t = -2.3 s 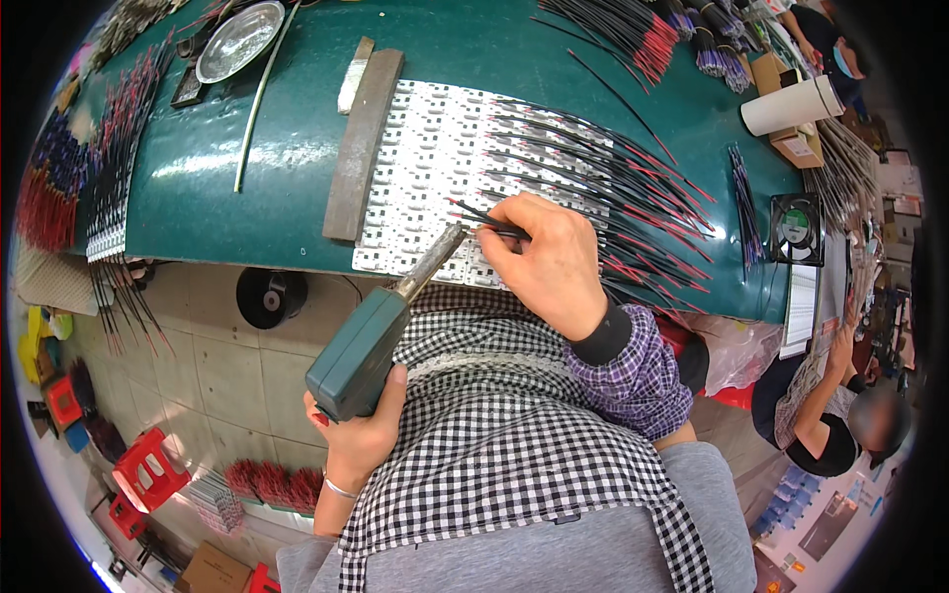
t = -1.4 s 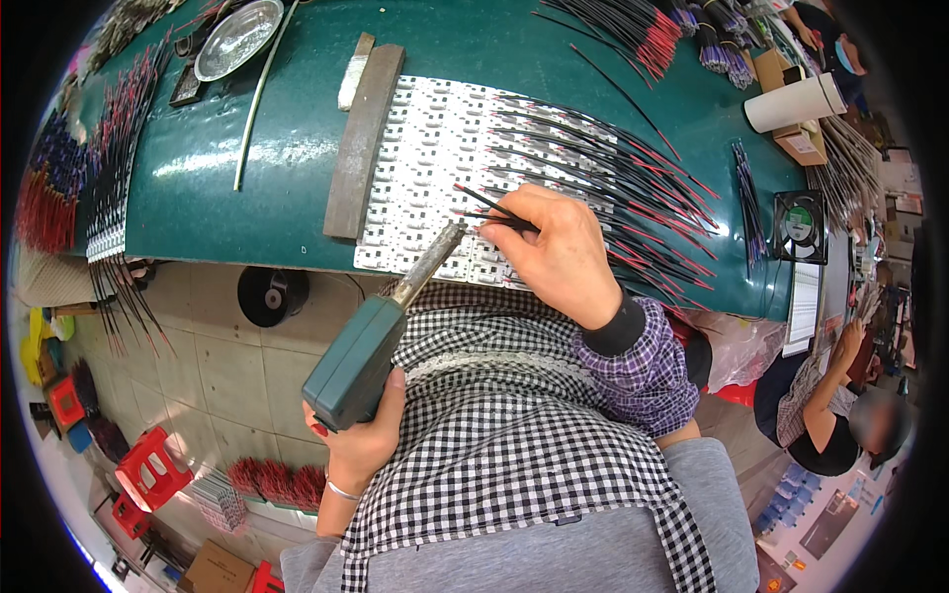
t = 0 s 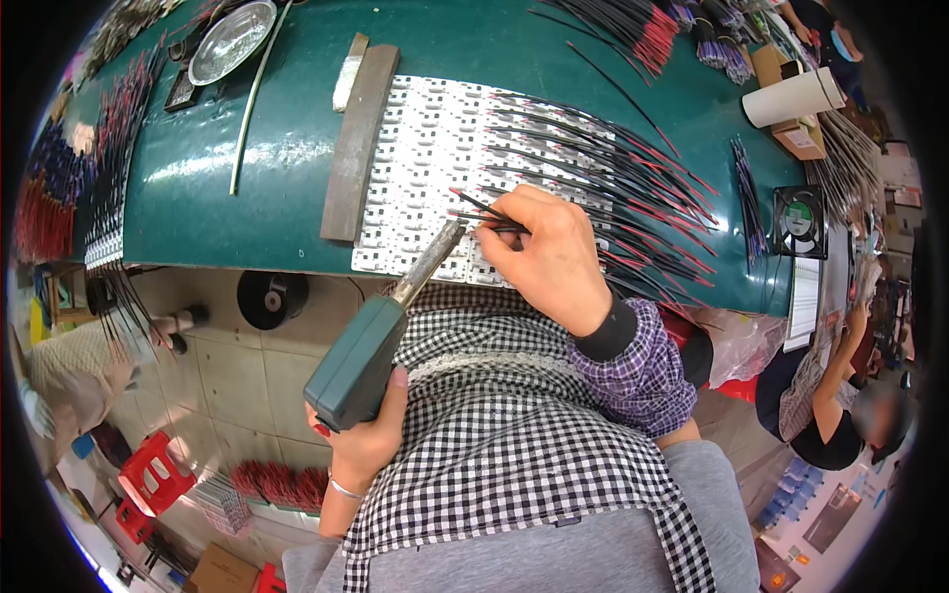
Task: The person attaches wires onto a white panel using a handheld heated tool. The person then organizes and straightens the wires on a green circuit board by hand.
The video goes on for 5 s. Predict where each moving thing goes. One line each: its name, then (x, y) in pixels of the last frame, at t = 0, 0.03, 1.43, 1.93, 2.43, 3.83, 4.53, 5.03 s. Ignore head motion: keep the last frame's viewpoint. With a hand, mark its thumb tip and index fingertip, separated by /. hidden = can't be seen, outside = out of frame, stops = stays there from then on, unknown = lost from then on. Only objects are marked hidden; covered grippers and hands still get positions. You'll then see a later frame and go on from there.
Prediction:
teal soldering gun: (377, 332) (377, 332) (335, 332) (357, 350) (380, 345) (374, 354) (371, 353) (342, 357)
small bunch of black wires with red tips: (513, 225) (513, 225) (541, 254) (522, 262) (519, 258) (520, 253) (520, 248) (530, 260)
left hand: (397, 372)/(377, 359) (398, 370)/(379, 358) (365, 378)/(333, 346) (384, 392)/(356, 363) (400, 386)/(383, 371) (401, 392)/(377, 372) (395, 392)/(371, 371) (375, 392)/(346, 365)
right hand: (492, 233)/(497, 229) (492, 232)/(497, 229) (504, 246)/(497, 225) (494, 259)/(489, 246) (494, 254)/(493, 244) (492, 253)/(497, 247) (492, 244)/(499, 236) (517, 229)/(500, 190)

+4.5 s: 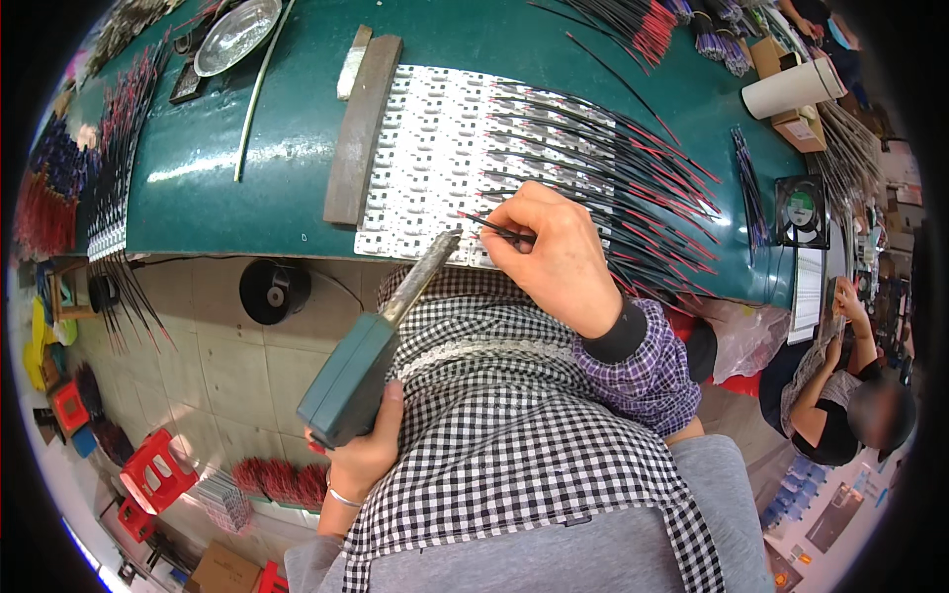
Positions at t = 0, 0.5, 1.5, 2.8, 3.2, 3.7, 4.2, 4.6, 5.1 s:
teal soldering gun: (368, 348) (337, 352) (370, 359) (385, 360) (352, 371) (321, 314) (338, 285) (323, 269) (346, 264)
small bunch of black wires with red tips: (519, 237) (531, 243) (520, 262) (525, 252) (521, 253) hidden hidden hidden hidden
single black wire with red tips: (629, 85) (629, 85) (629, 85) (629, 85) (629, 85) (654, 89) hidden hidden hidden
left hand: (392, 389)/(367, 367) (372, 389)/(342, 359) (399, 402)/(370, 367) (409, 399)/(387, 376) (387, 402)/(357, 380) (367, 351)/(331, 317) (387, 323)/(338, 288) (372, 301)/(333, 272) (386, 303)/(354, 274)
right hand: (491, 234)/(497, 227) (517, 213)/(499, 173) (497, 257)/(496, 249) (500, 250)/(499, 246) (498, 252)/(498, 246) (664, 135)/(659, 122) (576, 40)/(576, 27) (577, 19)/(576, 11) (596, 14)/(591, 3)

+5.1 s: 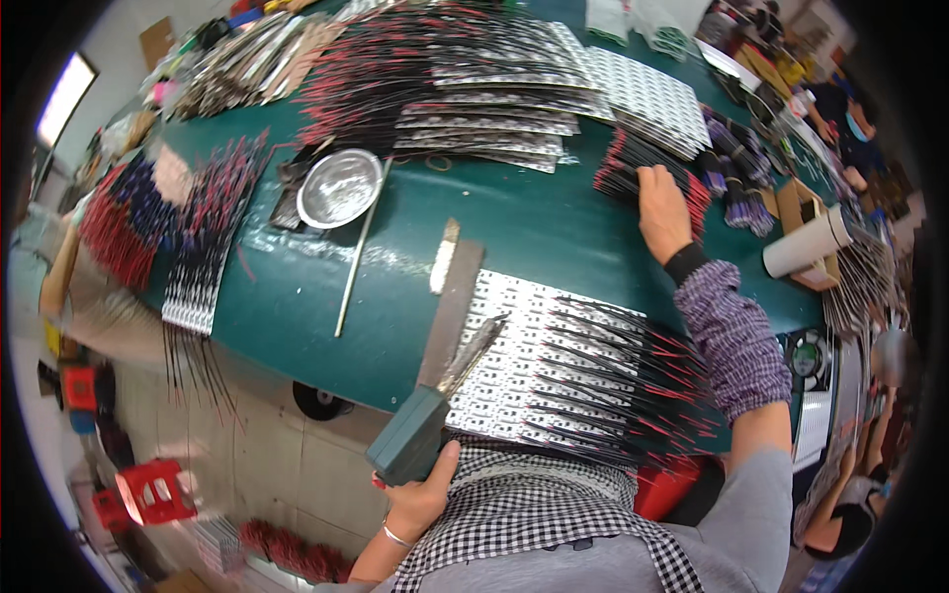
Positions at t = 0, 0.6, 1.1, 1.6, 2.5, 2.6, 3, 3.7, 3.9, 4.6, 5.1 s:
teal soldering gun: (423, 412) (409, 413) (383, 374) (420, 347) (449, 347) (450, 347) (443, 350) (450, 350) (451, 351) (424, 357) (430, 361)
thick bunch of black wires with red tips: (647, 193) (634, 207) (584, 281) (574, 294) (561, 292) (562, 293) (561, 293) (566, 284) (564, 287) (571, 301) (562, 309)
left hand: (449, 444)/(428, 421) (439, 445)/(407, 413) (428, 418)/(384, 368) (450, 397)/(422, 359) (466, 395)/(448, 372) (469, 394)/(449, 373) (463, 395)/(441, 375) (466, 397)/(447, 377) (466, 398)/(447, 381) (447, 404)/(426, 375) (449, 411)/(427, 380)
right hand: (643, 193)/(640, 182) (593, 239)/(595, 231) (558, 292)/(561, 278) (543, 299)/(550, 298) (538, 291)/(548, 291) (538, 291)/(548, 291) (540, 291)/(550, 292) (540, 290)/(546, 289) (540, 290)/(547, 289) (546, 299)/(548, 287) (538, 308)/(544, 301)

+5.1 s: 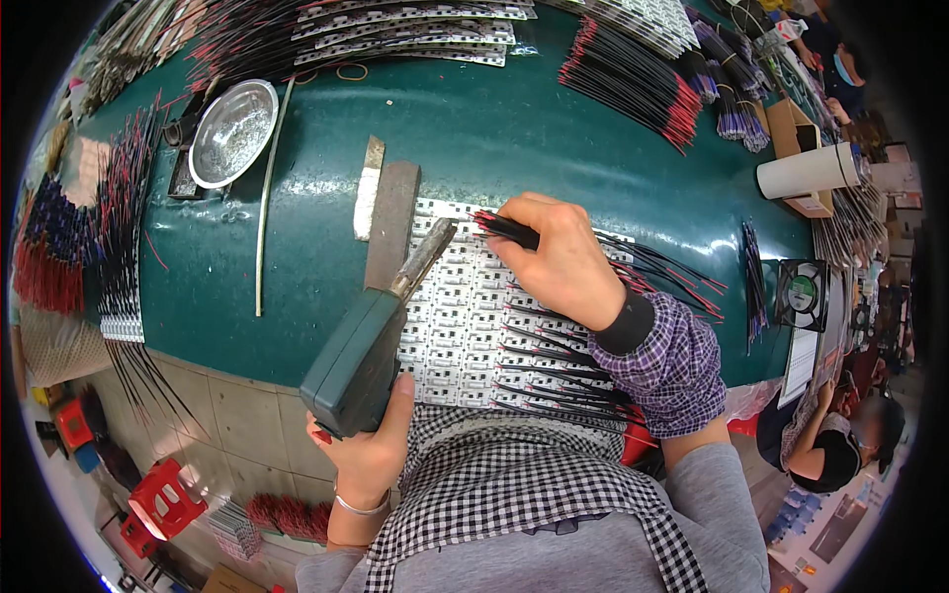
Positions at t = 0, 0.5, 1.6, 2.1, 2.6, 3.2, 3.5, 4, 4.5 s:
teal soldering gun: (371, 328) (389, 322) (385, 329) (347, 352) (358, 349) (384, 340) (379, 344) (385, 348) (358, 361)
thick bunch of black wires with red tips: (529, 239) (526, 237) (525, 228) (532, 221) (526, 254) stops
left hand: (405, 384)/(371, 353) (419, 380)/(391, 357) (412, 384)/(388, 365) (391, 402)/(358, 373) (394, 398)/(363, 370) (414, 395)/(388, 370) (407, 394)/(381, 375) (413, 400)/(387, 376) (393, 407)/(364, 386)
right hand: (498, 240)/(505, 230) (504, 241)/(509, 236) (500, 234)/(503, 224) (510, 224)/(511, 211) (501, 260)/(505, 241) (496, 260)/(502, 246) (494, 259)/(503, 245) (495, 255)/(496, 243) (495, 258)/(495, 242)

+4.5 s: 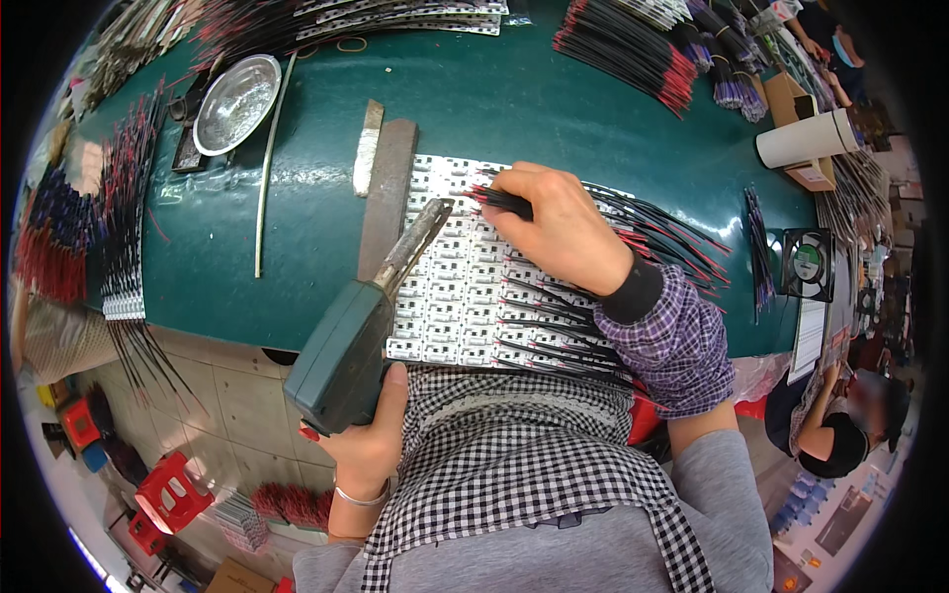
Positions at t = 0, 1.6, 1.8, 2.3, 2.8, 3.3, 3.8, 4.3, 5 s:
teal soldering gun: (356, 320) (379, 324) (385, 321) (368, 330) (386, 326) (352, 344) (355, 344) (378, 338) (371, 344)
thick bunch of black wires with red tips: (523, 208) (527, 234) (526, 233) (525, 230) (527, 218) (527, 223) (527, 255) (524, 251) (522, 248)
left hand: (392, 368)/(362, 345) (407, 375)/(378, 349) (412, 375)/(384, 350) (400, 379)/(371, 354) (412, 380)/(384, 355) (386, 385)/(357, 360) (387, 388)/(357, 361) (408, 391)/(374, 359) (399, 393)/(369, 365)
right hand: (494, 214)/(494, 199) (492, 233)/(501, 217) (492, 232)/(502, 219) (495, 230)/(508, 222) (495, 227)/(510, 222) (497, 226)/(506, 214) (496, 257)/(502, 244) (495, 255)/(506, 250) (494, 250)/(507, 240)

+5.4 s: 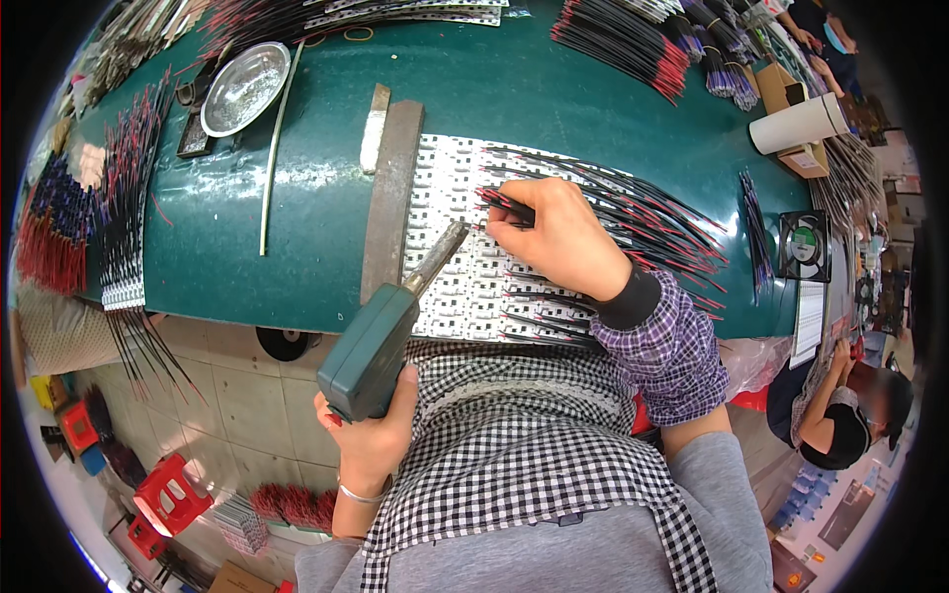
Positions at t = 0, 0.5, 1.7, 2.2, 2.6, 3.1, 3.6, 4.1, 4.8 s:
teal soldering gun: (384, 320) (377, 325) (377, 339) (368, 339) (383, 335) (368, 343) (386, 340) (357, 352) (369, 355)
thick bunch of black wires with red tips: (526, 213) (525, 215) (526, 246) (526, 245) (526, 243) (525, 241) (527, 233) (526, 235) (527, 266)
left hand: (411, 374)/(381, 345) (403, 373)/(376, 350) (402, 386)/(369, 357) (396, 386)/(363, 358) (407, 387)/(381, 363) (398, 391)/(368, 364) (409, 386)/(390, 375) (389, 393)/(359, 369) (395, 402)/(362, 372)
right hand: (496, 221)/(507, 219) (496, 222)/(505, 218) (493, 248)/(499, 234) (494, 244)/(502, 230) (495, 244)/(507, 234) (494, 244)/(508, 237) (495, 239)/(504, 237) (495, 240)/(508, 236) (496, 270)/(502, 250)

